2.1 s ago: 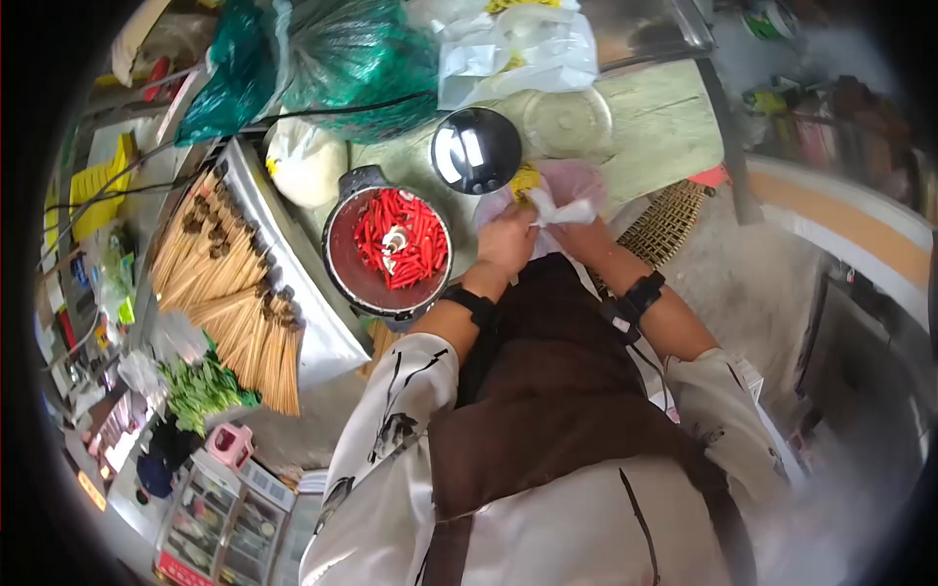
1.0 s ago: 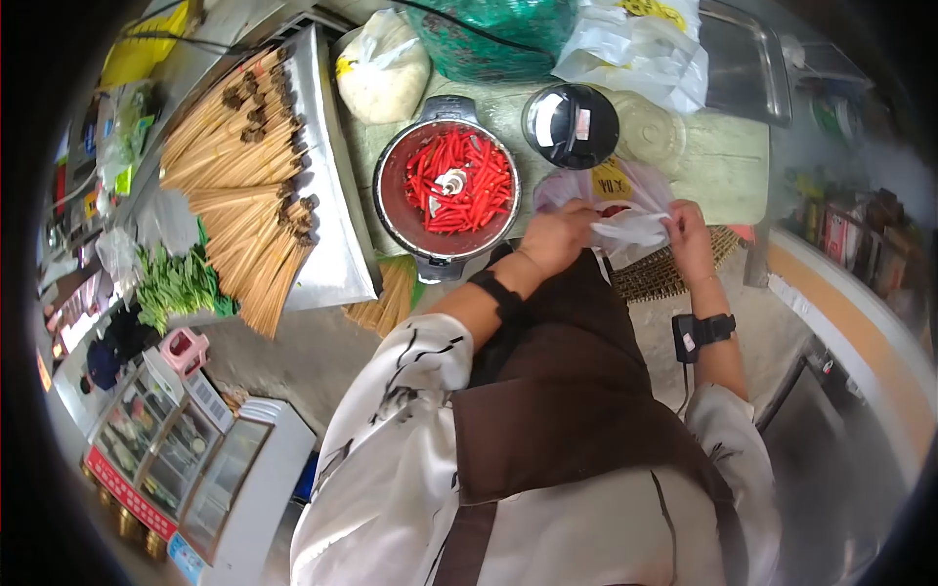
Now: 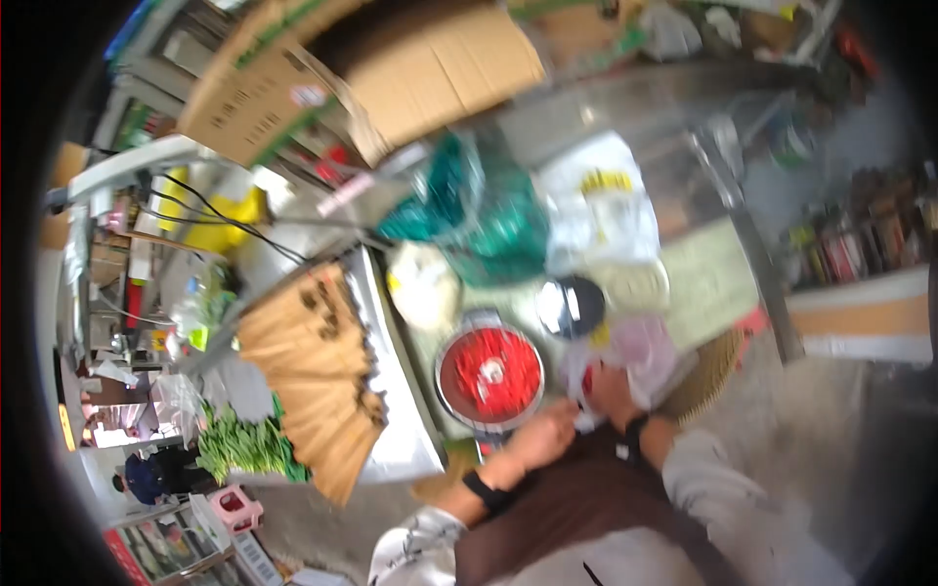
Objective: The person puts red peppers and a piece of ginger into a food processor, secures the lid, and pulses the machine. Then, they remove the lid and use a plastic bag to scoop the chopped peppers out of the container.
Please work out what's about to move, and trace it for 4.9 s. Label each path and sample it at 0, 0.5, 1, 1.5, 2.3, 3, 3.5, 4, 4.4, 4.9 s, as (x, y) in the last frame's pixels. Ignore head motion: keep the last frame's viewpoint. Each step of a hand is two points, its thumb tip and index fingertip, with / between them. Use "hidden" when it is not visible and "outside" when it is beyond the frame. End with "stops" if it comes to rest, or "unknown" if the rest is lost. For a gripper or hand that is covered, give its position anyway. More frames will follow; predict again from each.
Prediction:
translucent plastic bag of red peppers: (623, 363) (616, 356) (618, 359) (614, 357) (614, 354) (596, 378) (637, 335) (618, 352) stops
white plastic bag with yellow label: (670, 32) (670, 32) (670, 32) (670, 32) (670, 32) (670, 32) (670, 32) (686, 26) (672, 45) (676, 60)
handful of red peppers: hidden hidden hidden (582, 370) (577, 388) (465, 372) hidden hidden hidden hidden
left hand: (570, 429)/(576, 415) (575, 421)/(581, 409) (578, 412)/(584, 401) (573, 415)/(581, 399) (535, 418)/(543, 401) (541, 420)/(548, 404) (551, 418)/(556, 401) (553, 395)/(552, 379) (554, 367)/(549, 357) (566, 354)/(561, 342)
right hand: (586, 389)/(595, 367) (581, 385)/(585, 373) (581, 377)/(582, 372) (589, 372)/(587, 368) (584, 399)/(576, 379) (476, 392)/(462, 372) (478, 371)/(492, 364) (663, 32)/(657, 20) (674, 72)/(671, 72) (648, 83)/(645, 77)

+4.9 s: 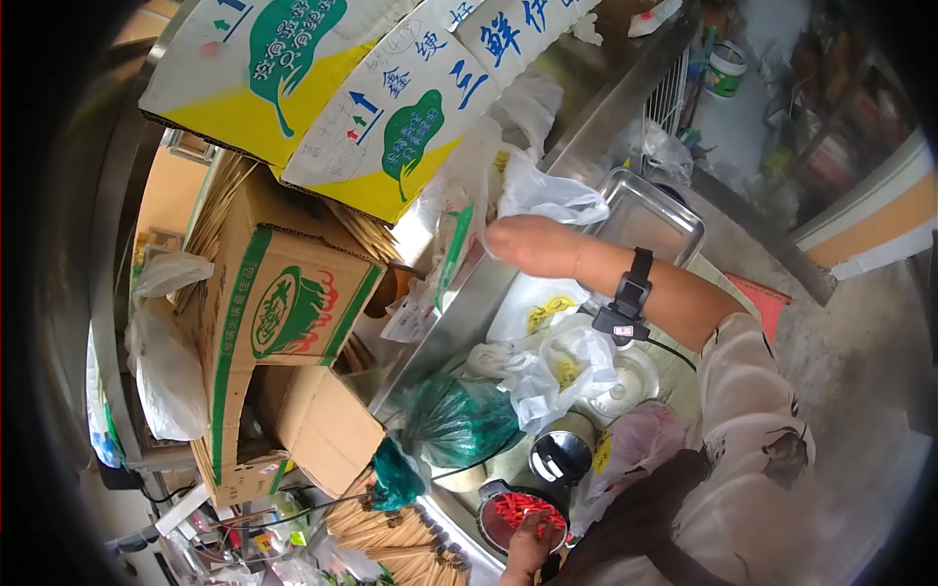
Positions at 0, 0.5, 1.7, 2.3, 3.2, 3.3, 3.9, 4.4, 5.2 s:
pale white chunk of food: hidden hidden hidden hidden (517, 497) outside outside outside outside
white plastic bag with yellow label: (531, 179) (520, 169) (542, 145) (538, 147) (540, 164) stops
left hand: (554, 523)/(549, 512) (552, 523)/(547, 513) (551, 520)/(544, 509) (548, 522)/(542, 509) (546, 529)/(540, 515) (543, 524)/(542, 514) (547, 551)/(542, 536) (543, 562)/(538, 550) (552, 563)/(551, 552)
right hand: (510, 252)/(503, 247) (475, 232)/(471, 225) (489, 200)/(491, 193) (485, 185)/(489, 174) (557, 497)/(511, 470) outside unknown

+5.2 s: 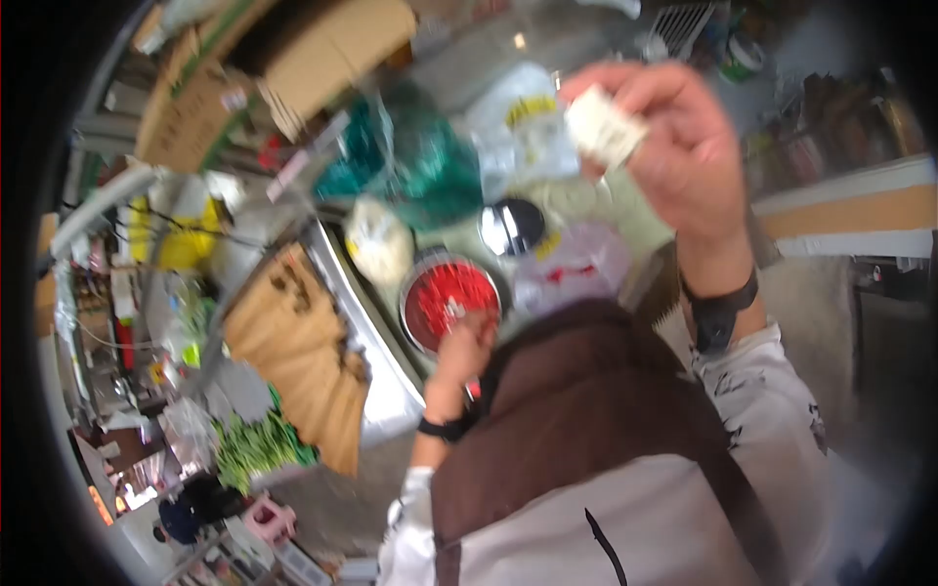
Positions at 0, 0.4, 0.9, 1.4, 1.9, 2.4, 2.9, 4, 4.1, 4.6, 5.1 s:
translucent plastic bag of red peppers: (572, 270) (572, 270) (572, 270) (570, 269) (566, 277) (575, 273) (573, 272) (560, 294) stops
pale white chunk of food: (605, 127) (510, 280) (488, 322) hidden hidden hidden hidden hidden hidden hidden hidden
handful of red peppers: hidden hidden hidden hidden hidden hidden hidden (507, 289) (466, 289) (433, 323) hidden
left hand: (492, 330)/(492, 315) (493, 333)/(472, 284) (495, 331)/(492, 313) (550, 301)/(527, 295) (518, 319)/(513, 305) (547, 332)/(544, 326) (530, 332)/(527, 326) (486, 333)/(491, 329) (490, 335)/(494, 331) (496, 341)/(499, 332) (493, 351)/(495, 338)
right hand: (632, 160)/(625, 104) (526, 282)/(519, 259) (504, 328)/(503, 324) (561, 316)/(559, 311) (579, 258)/(582, 248) (567, 293)/(546, 280) (560, 289)/(542, 284) (515, 292)/(494, 279) (476, 296)/(453, 285) (419, 319)/(415, 307) (512, 284)/(514, 290)

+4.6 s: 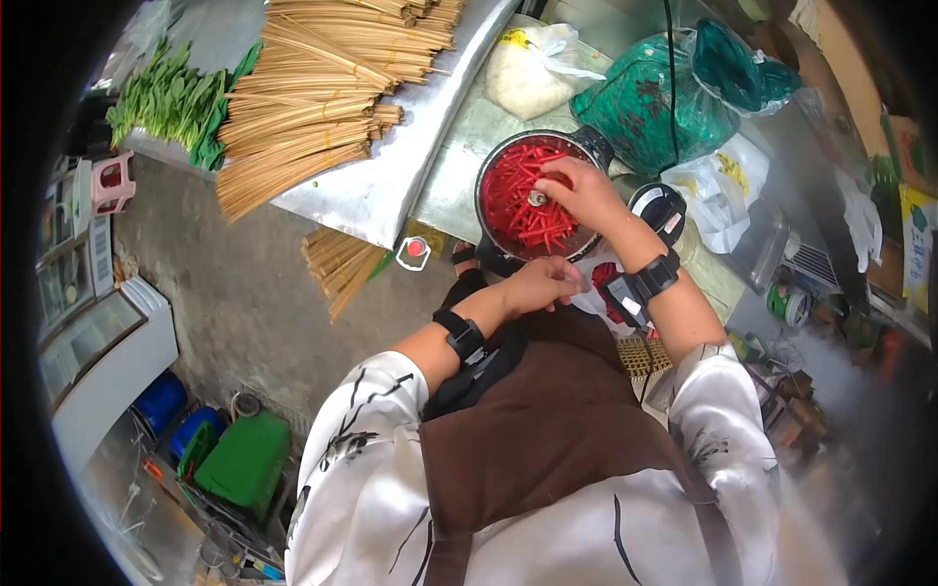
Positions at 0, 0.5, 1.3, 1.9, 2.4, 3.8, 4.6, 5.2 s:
translucent plastic bag of red peppers: (604, 290) (621, 294) (621, 285) (622, 285) (630, 292) (630, 286) (658, 289) (659, 293)
pale white chunk of food: hidden hidden (561, 269) (546, 288) (538, 282) hidden hidden hidden
left hand: (576, 291)/(578, 282) (561, 293)/(568, 282) (558, 224)/(587, 258) (564, 274)/(570, 275) (534, 298)/(560, 281) (767, 531)/(809, 486) (638, 310)/(629, 300) (616, 311)/(614, 305)
right hand: (542, 187)/(546, 170) (629, 265)/(624, 269) (615, 288)/(615, 271) (621, 287)/(616, 279) (644, 289)/(643, 288) (629, 299)/(633, 291) (627, 298)/(628, 294) (616, 299)/(619, 290)

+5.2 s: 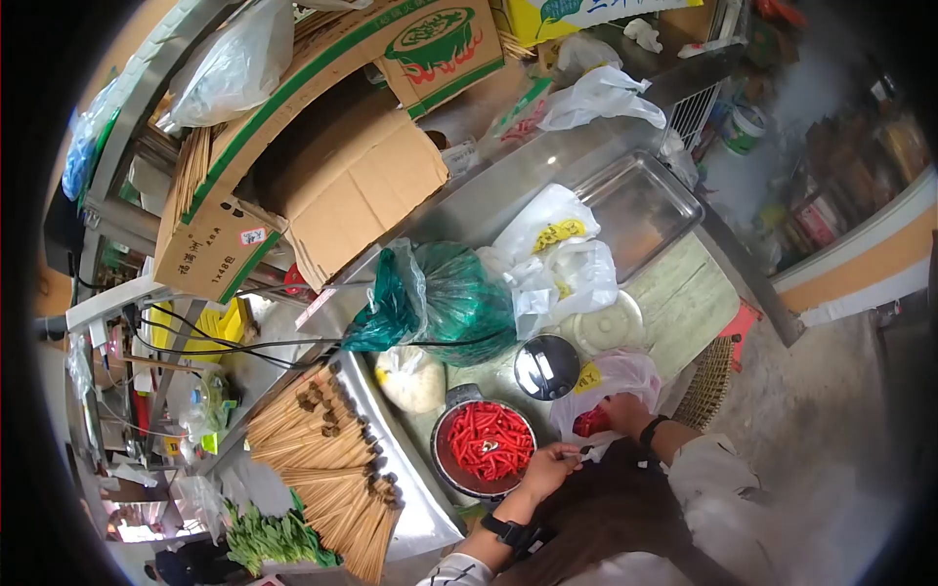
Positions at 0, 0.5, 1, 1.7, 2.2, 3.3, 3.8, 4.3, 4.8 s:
translucent plastic bag of red peppers: (604, 398) (600, 403) (591, 416) (580, 449) (567, 446) (575, 427) (559, 466) (560, 459) (604, 409)
handful of red peppers: hidden hidden (592, 424) (517, 448) hidden hidden hidden hidden hidden
handful of red peppers: hidden hidden hidden hidden hidden (580, 426) (492, 453) hidden hidden
left hand: (578, 457)/(580, 451) (570, 454)/(568, 451) (566, 464)/(565, 456) (565, 468)/(564, 456) (556, 473)/(559, 459) (556, 478)/(559, 468) (559, 488)/(565, 476) (544, 479)/(546, 467) (548, 479)/(561, 462)
right hand: (610, 416)/(606, 408) (606, 423)/(607, 411) (590, 416)/(593, 408) (501, 441)/(496, 429) (515, 423)/(520, 427) (578, 434)/(573, 423) (482, 464)/(482, 440) (534, 421)/(533, 427) (635, 364)/(644, 345)

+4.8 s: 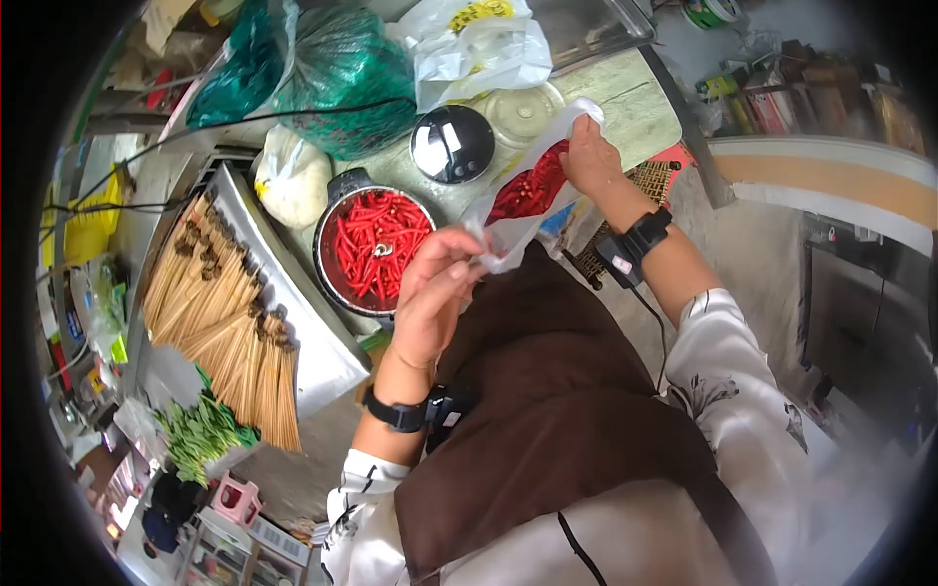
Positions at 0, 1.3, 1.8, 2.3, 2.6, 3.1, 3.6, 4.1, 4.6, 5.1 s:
translucent plastic bag of red peppers: (531, 188) (498, 207) (461, 253) (481, 253) (500, 242) (553, 188) (544, 184) (538, 180) (533, 191) (506, 223)
handful of red peppers: hidden hidden (506, 224) (367, 240) hidden hidden hidden hidden hidden hidden
handful of red peppers: hidden hidden hidden hidden hidden hidden hidden hidden (551, 182) (435, 199)
left hand: (458, 266)/(476, 243) (479, 286)/(484, 260) (471, 285)/(479, 269) (481, 297)/(478, 275) (491, 294)/(493, 286) (497, 253)/(500, 232) (508, 220)/(516, 203) (493, 205)/(500, 193) (492, 232)/(495, 224) (515, 276)/(509, 269)
right hand: (566, 151)/(578, 132) (505, 183)/(502, 177) (496, 227)/(492, 212) (358, 246)/(356, 214) (497, 213)/(489, 215) (604, 153)/(626, 101) (554, 186)/(545, 175) (553, 179)/(551, 175) (561, 183)/(548, 170) (429, 205)/(421, 194)

